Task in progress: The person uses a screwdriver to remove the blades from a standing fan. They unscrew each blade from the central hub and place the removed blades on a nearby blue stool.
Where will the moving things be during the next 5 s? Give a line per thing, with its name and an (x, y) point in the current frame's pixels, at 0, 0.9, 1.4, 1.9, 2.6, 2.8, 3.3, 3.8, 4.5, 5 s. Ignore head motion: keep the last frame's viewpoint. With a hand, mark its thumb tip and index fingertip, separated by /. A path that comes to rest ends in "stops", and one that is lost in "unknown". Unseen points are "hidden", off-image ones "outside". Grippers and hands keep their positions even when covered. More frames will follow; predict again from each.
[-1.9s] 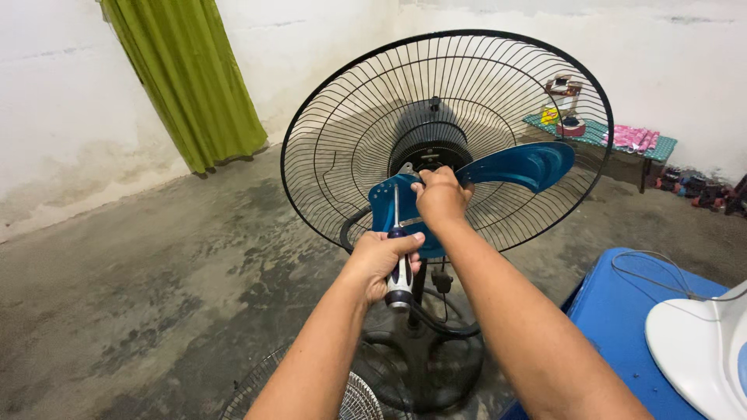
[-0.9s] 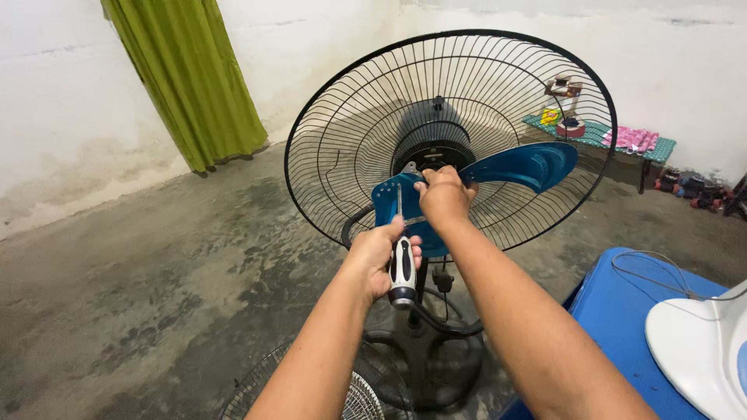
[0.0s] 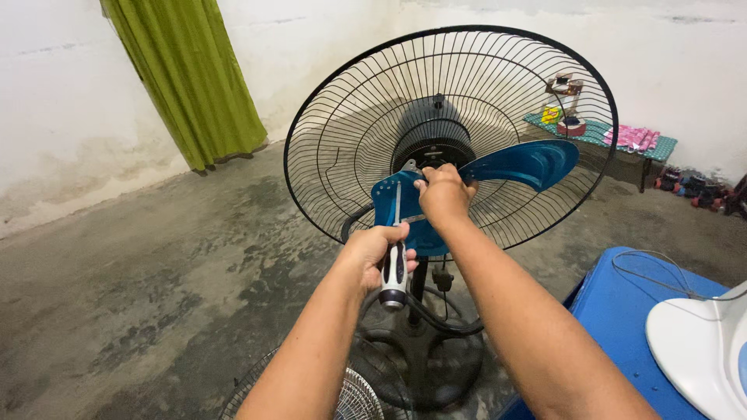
screwdriver with black and white handle: (396, 257) (382, 247) (368, 192) (387, 178) stops
blue fan blade with sticker: (409, 216) (409, 216) (400, 217) (405, 219) (402, 226) stops
left hand: (406, 225)/(409, 232) (387, 220)/(393, 228) (386, 204)/(370, 200) (390, 184)/(384, 174) (390, 189)/(386, 178) stops
right hand: (418, 183)/(424, 172) (419, 182)/(425, 175) (419, 182)/(425, 169) (421, 188)/(428, 170) (398, 189)/(406, 189) (400, 190)/(406, 186) (396, 185)/(406, 192) (402, 187)/(407, 192) stops

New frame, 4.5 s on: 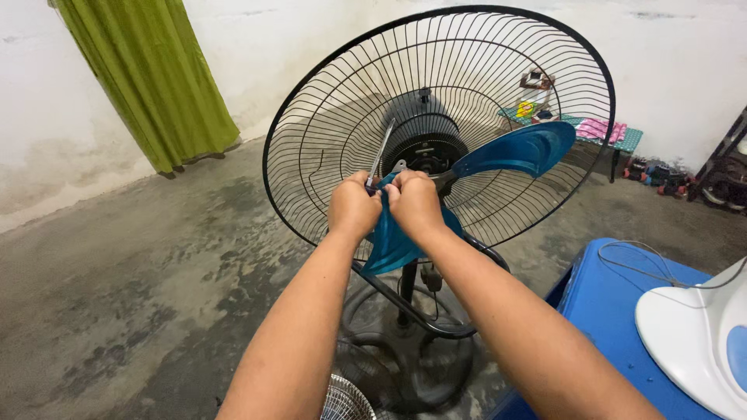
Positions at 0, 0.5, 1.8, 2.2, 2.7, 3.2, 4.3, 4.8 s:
screwdriver with black and white handle: (370, 182) (369, 182) (370, 182) (369, 182) (368, 183) (367, 185) (367, 197) (429, 218)
blue fan blade with sticker: (392, 232) (393, 232) (392, 231) (392, 233) (393, 232) (390, 232) (390, 239) (447, 259)
left hand: (379, 192)/(374, 182) (379, 193)/(372, 182) (377, 193)/(372, 184) (376, 196)/(373, 185) (375, 197)/(376, 182) (373, 199)/(374, 184) (376, 204)/(373, 195) (439, 228)/(438, 220)
right hand: (387, 186)/(396, 186) (387, 192)/(398, 188) (386, 191)/(393, 185) (393, 185)/(388, 193) (386, 188)/(398, 186) (392, 184)/(389, 202) (388, 211)/(395, 208) (461, 232)/(471, 231)

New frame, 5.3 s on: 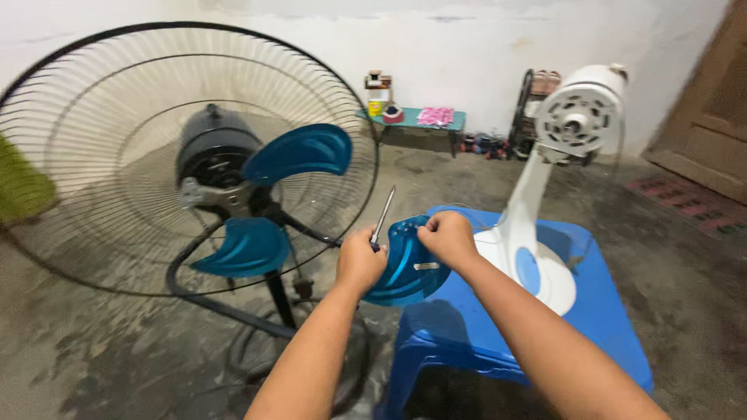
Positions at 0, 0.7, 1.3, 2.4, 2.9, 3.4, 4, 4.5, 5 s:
screwdriver with black and white handle: (375, 238) (405, 258) (396, 269) (285, 307) (154, 409) outside outside outside (152, 393)
blue fan blade with sticker: (406, 261) (456, 262) (450, 266) (318, 311) outside outside outside outside outside
left hand: (384, 246)/(375, 227) (411, 268)/(402, 266) (404, 281)/(394, 278) (300, 313)/(290, 312) (174, 413)/(163, 410) outside outside outside (164, 402)/(162, 408)
right hand: (420, 231)/(429, 234) (475, 272)/(483, 272) (476, 309)/(479, 307) (339, 277)/(335, 273) (230, 351)/(229, 351) (199, 415)/(197, 416) outside outside (140, 408)/(161, 372)

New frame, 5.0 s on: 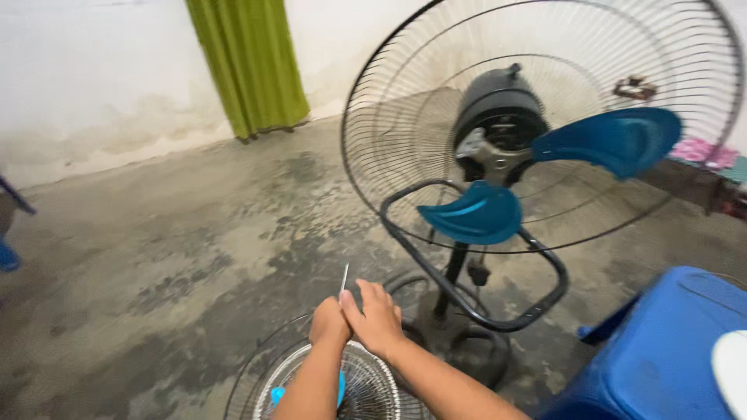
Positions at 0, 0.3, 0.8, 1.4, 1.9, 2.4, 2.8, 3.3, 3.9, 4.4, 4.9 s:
screwdriver with black and white handle: (342, 292) (394, 260) (452, 235) (458, 234) (459, 236) (449, 227) (428, 225) (431, 222) (430, 205) (430, 218) (425, 217)
metal fan hub with two blue blades: (500, 163) (500, 163) (500, 163) (492, 166) (480, 169) (475, 169) (471, 173) (485, 175) stops
left hand: (348, 304)/(343, 307) (402, 271)/(395, 274) (464, 246)/(453, 242) (476, 241)/(454, 225) (467, 244)/(454, 226) (463, 230)/(453, 212) (441, 221)/(438, 215) (449, 227)/(429, 218) (443, 218)/(422, 182) (440, 234)/(427, 204) (433, 234)/(421, 204)
right hand: (345, 299)/(360, 280) (390, 285)/(400, 252) (503, 211)/(532, 181) (567, 173)/(589, 149) (567, 196)/(581, 173) (572, 211)/(564, 203) (546, 228)/(545, 220) (464, 196)/(469, 207) (447, 169)/(454, 173) (508, 158)/(497, 147) (506, 155)/(495, 149)

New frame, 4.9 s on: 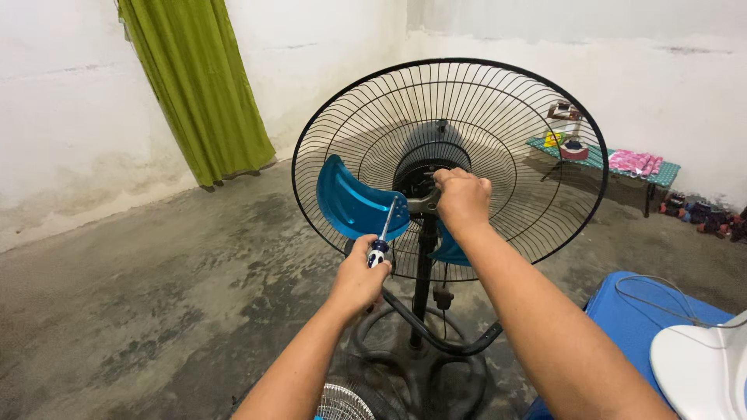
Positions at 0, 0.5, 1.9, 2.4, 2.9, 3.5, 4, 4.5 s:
left hand: (385, 267)/(374, 239) (380, 256)/(369, 230) (383, 225)/(395, 241) (380, 225)/(393, 237) (385, 221)/(397, 240) (389, 237)/(389, 243) (406, 244)/(399, 250) (383, 234)/(392, 243)
right hand: (446, 187)/(436, 182) (439, 188)/(435, 181) (437, 180)/(440, 177) (404, 207)/(413, 211) (391, 218)/(390, 226) (392, 216)/(382, 236) (395, 220)/(392, 231) (387, 217)/(376, 228)

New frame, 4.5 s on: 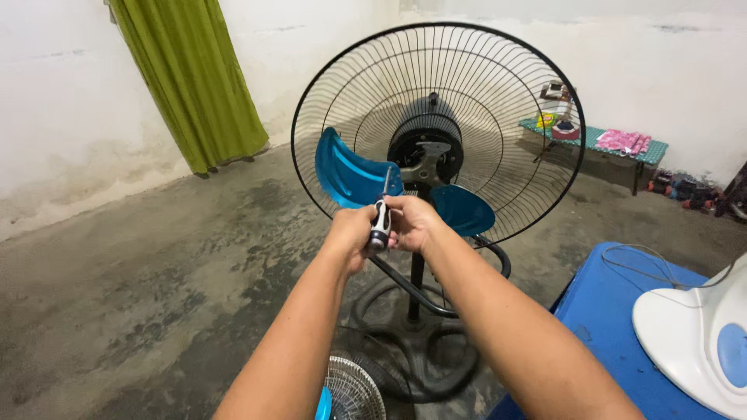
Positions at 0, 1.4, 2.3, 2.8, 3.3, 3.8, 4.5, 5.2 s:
screwdriver with black and white handle: (382, 217) (373, 224) (372, 216) (378, 226) (378, 225) (369, 216) (394, 194) (438, 155)
left hand: (378, 209)/(387, 217) (383, 222)/(380, 224) (400, 224)/(389, 227) (384, 212)/(384, 224) (383, 224)/(385, 229) (382, 229)/(377, 229) (402, 216)/(392, 213) (394, 219)/(387, 210)
right hand: (382, 194)/(371, 205) (380, 223)/(368, 204) (377, 223)/(370, 202) (384, 221)/(372, 202) (382, 233)/(367, 206) (377, 242)/(365, 199) (405, 186)/(399, 170) (432, 165)/(439, 153)

